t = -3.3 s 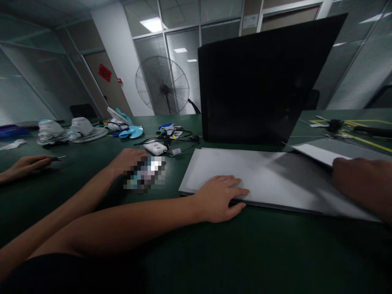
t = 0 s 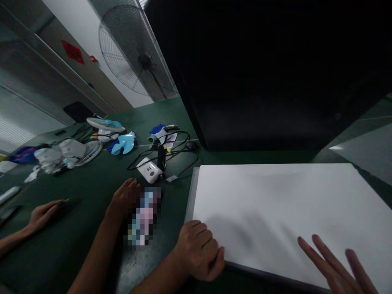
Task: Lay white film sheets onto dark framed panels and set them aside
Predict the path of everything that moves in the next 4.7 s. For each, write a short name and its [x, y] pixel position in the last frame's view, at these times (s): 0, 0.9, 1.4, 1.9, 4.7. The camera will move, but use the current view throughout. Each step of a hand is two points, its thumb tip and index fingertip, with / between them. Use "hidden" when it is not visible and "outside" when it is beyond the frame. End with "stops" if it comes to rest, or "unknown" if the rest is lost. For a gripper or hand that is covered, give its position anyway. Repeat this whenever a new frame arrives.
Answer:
white opaque sheet: [285, 212] [290, 221] [296, 234] [285, 241] [273, 227]
translucent glossy film sheet: [371, 151] [371, 151] [371, 151] [371, 151] [269, 199]

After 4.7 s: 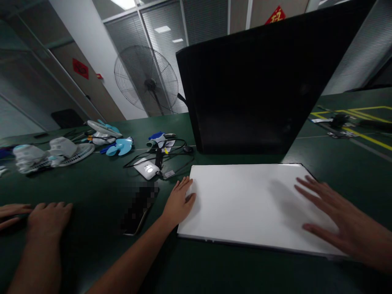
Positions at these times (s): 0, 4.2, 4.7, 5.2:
translucent grey film sheet: hidden outside outside [364, 202]
left hand: [193, 194]/[194, 180] [199, 200]/[203, 186] stops
right hand: [307, 224]/[299, 189] [323, 246]/[302, 219] [368, 193]/[363, 185] unknown

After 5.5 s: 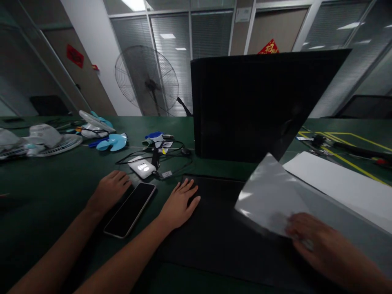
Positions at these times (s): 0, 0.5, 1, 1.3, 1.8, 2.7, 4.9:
white opaque sheet: [346, 184] [346, 184] [346, 184] outside outside [263, 225] [252, 225]
translucent grey film sheet: [318, 216] [248, 232] [247, 225] [246, 221] [246, 221] hidden hidden
translucent glossy film sheet: hidden hidden [359, 207] [359, 207] [359, 207] [359, 207] [378, 197]
right hand: [295, 238]/[288, 233] [270, 261]/[252, 226] [308, 201]/[304, 194] [336, 198]/[342, 187] [353, 200]/[367, 207] unknown

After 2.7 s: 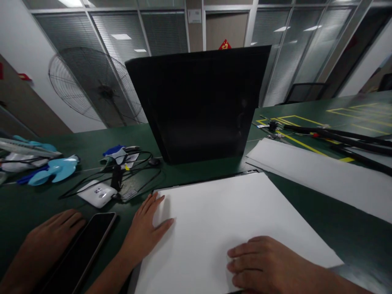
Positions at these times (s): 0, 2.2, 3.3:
translucent glossy film sheet: [325, 174] [312, 171] [217, 229]

